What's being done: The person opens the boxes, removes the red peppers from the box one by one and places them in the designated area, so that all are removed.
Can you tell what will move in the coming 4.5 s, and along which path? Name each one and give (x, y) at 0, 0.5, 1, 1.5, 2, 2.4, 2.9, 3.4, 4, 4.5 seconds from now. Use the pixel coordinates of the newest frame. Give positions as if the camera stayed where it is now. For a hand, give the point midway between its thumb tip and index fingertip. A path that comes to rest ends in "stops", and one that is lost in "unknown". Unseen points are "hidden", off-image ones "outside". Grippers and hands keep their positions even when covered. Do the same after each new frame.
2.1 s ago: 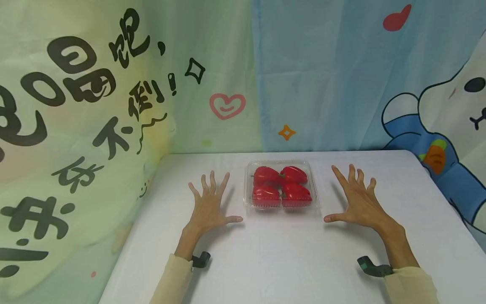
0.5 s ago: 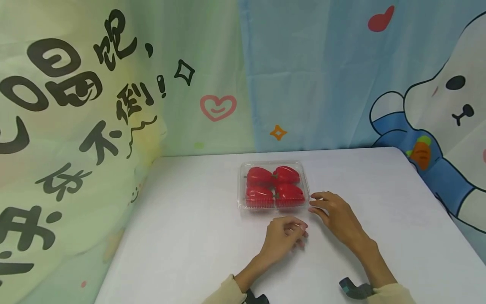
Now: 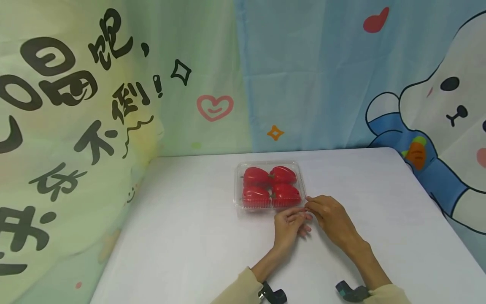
left hand: (310, 210) (312, 207) (311, 207) (312, 207) (311, 206) (311, 206) (310, 205) (295, 210) (242, 197) (244, 203)
right hand: (312, 206) (313, 202) (313, 203) (315, 202) (315, 202) (315, 202) (312, 184) (317, 162) (317, 158) (315, 151)

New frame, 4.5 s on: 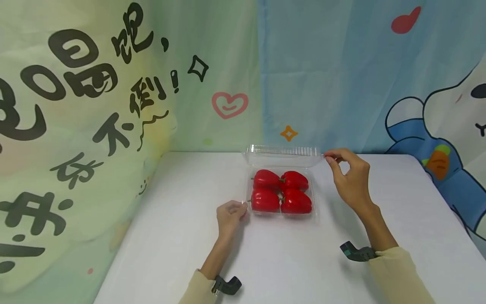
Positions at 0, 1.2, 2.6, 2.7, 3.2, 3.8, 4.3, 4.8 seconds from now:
clear plastic clamshell box: (283, 182) (280, 186) (282, 195) stops
red bell pepper: (296, 202) (296, 202) (296, 202) (296, 202) (296, 202) (296, 202) (300, 222) (299, 222)
left hand: (253, 204) (250, 221) (252, 224) (252, 225) (243, 215) (249, 187) stops
right hand: (331, 155) (314, 137) (317, 156) (320, 157) (310, 196) (303, 219) stops

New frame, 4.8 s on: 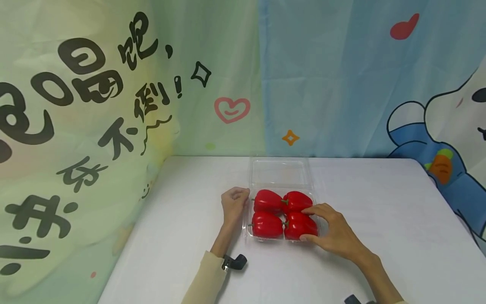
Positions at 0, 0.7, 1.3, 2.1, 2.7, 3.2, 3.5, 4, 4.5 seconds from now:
red bell pepper: (301, 226) (302, 226) (304, 222) (305, 221) (306, 218) (311, 214) (315, 211) (322, 204) (330, 198)
right hand: (304, 223) (306, 220) (309, 217) (311, 216) (312, 213) (318, 210) (321, 207) (329, 200) (339, 194)

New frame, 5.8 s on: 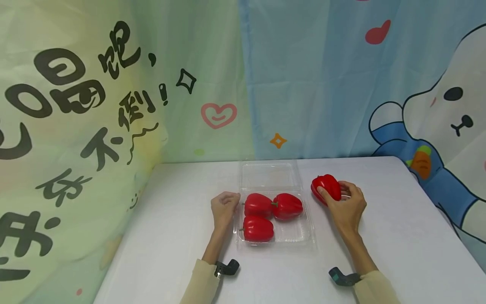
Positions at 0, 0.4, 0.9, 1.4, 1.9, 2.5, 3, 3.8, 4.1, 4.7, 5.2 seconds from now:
right hand: (334, 184) (334, 180) (333, 178) (332, 179) (332, 179) (333, 177) (309, 186) (295, 198) (293, 201) stops

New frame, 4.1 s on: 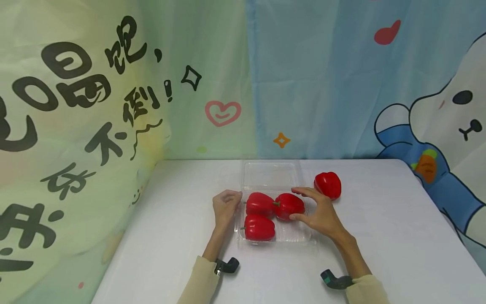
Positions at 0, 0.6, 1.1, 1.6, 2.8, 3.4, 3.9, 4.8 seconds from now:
red bell pepper: (289, 207) (289, 207) (289, 206) (290, 206) (291, 205) (291, 202) (299, 196) (318, 188)
right hand: (296, 201) (294, 203) (294, 203) (294, 203) (293, 202) (295, 201) (302, 195) (322, 185)

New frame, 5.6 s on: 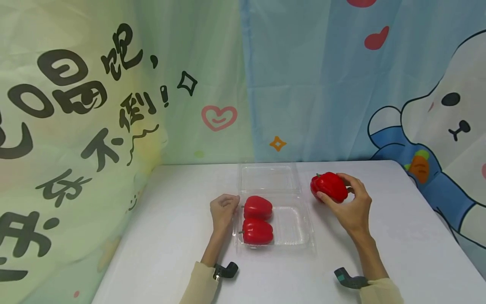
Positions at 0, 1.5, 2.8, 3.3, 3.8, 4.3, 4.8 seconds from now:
red bell pepper: (332, 187) (353, 187) stops
right hand: (334, 183) (356, 180) stops

